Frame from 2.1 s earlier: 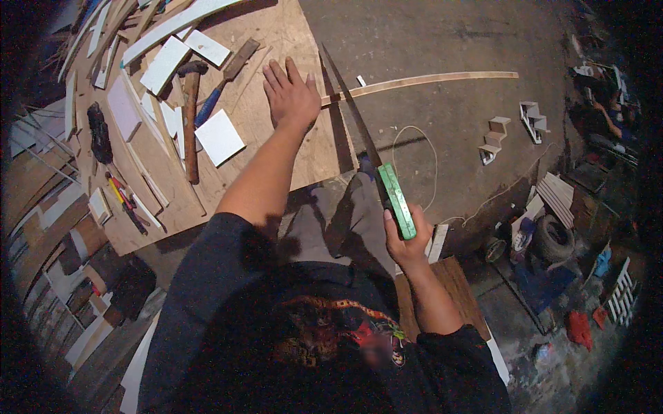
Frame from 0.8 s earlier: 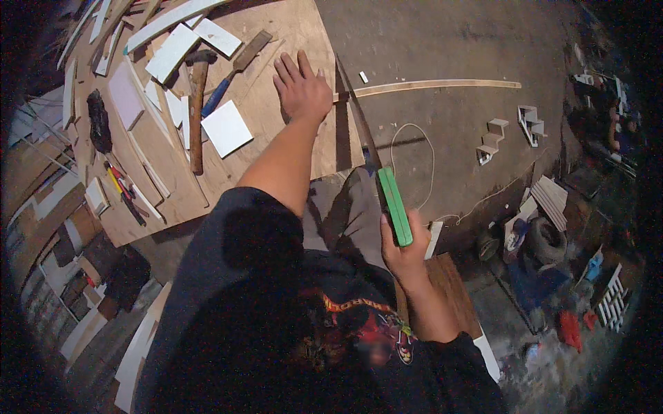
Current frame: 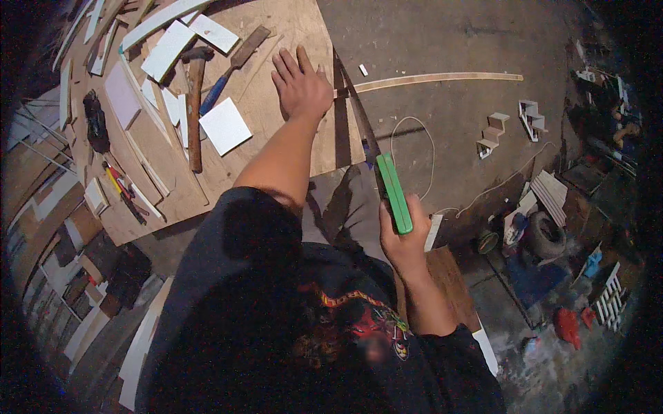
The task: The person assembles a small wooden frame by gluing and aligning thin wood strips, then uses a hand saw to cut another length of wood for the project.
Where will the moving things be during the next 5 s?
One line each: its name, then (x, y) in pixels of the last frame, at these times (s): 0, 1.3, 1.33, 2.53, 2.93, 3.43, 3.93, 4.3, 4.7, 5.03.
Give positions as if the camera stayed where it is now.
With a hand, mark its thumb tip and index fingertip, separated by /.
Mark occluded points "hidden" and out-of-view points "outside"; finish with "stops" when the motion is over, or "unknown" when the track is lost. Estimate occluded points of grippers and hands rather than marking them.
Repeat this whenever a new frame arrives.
hand saw with green handle: (376, 151) (379, 142) (379, 142) (371, 129) (371, 114) (367, 95) (373, 111) (369, 101) (376, 134) (383, 144)
long thin wood strip: (431, 78) (431, 77) (432, 77) (434, 80) (436, 79) (434, 79) (436, 80) (439, 100) (437, 91) (433, 68)
right hand: (382, 198)/(390, 196) (386, 199)/(395, 195) (387, 199)/(395, 196) (373, 181)/(386, 172) (379, 170)/(389, 158) (377, 149)/(386, 141) (379, 159)/(386, 150) (371, 149)/(378, 149) (385, 189)/(393, 185) (396, 198)/(404, 192)

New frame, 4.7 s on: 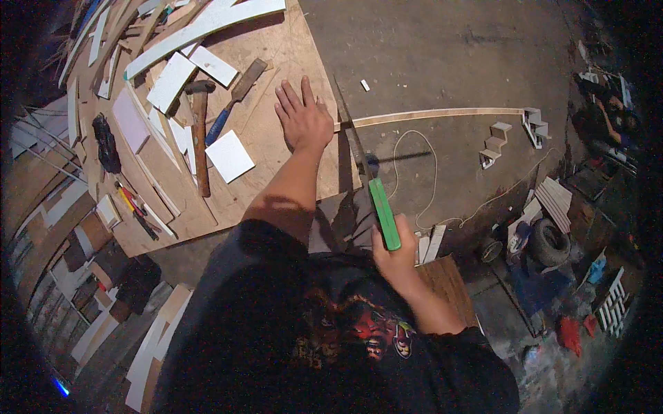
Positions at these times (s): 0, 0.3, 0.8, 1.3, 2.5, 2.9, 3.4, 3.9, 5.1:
hand saw with green handle: (367, 170) (376, 180) (365, 132) (371, 145) (410, 173) (404, 176) (317, 162) (199, 187) (157, 167)
long thin wood strip: (433, 113) (429, 90) hidden hidden (376, 106) (376, 106) (376, 106) hidden hidden
short wood piece: hidden hidden hidden hidden (329, 121) (328, 130) (279, 161) (196, 248) (148, 237)
right hand: (374, 220)/(381, 217) (384, 228)/(391, 224) (375, 192)/(380, 178) (375, 202)/(383, 187) (396, 208)/(405, 207) (395, 219)/(403, 208) (353, 215)/(345, 197) (267, 206)/(250, 195) (166, 230)/(158, 223)

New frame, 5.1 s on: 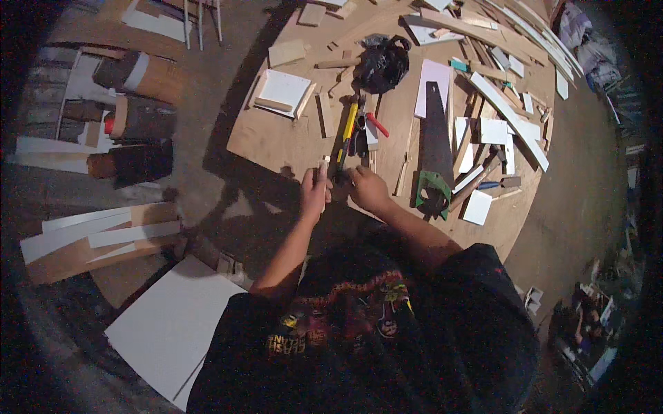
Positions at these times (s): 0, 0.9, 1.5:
short wood piece: (323, 170) (287, 159) (266, 195)
small dark piece of sandpaper: (349, 178) (334, 173) (259, 198)
left hand: (323, 170)/(325, 175) (284, 154)/(290, 161) (259, 199)/(268, 192)
right hand: (351, 185)/(349, 172) (337, 176)/(346, 172) (260, 209)/(260, 188)

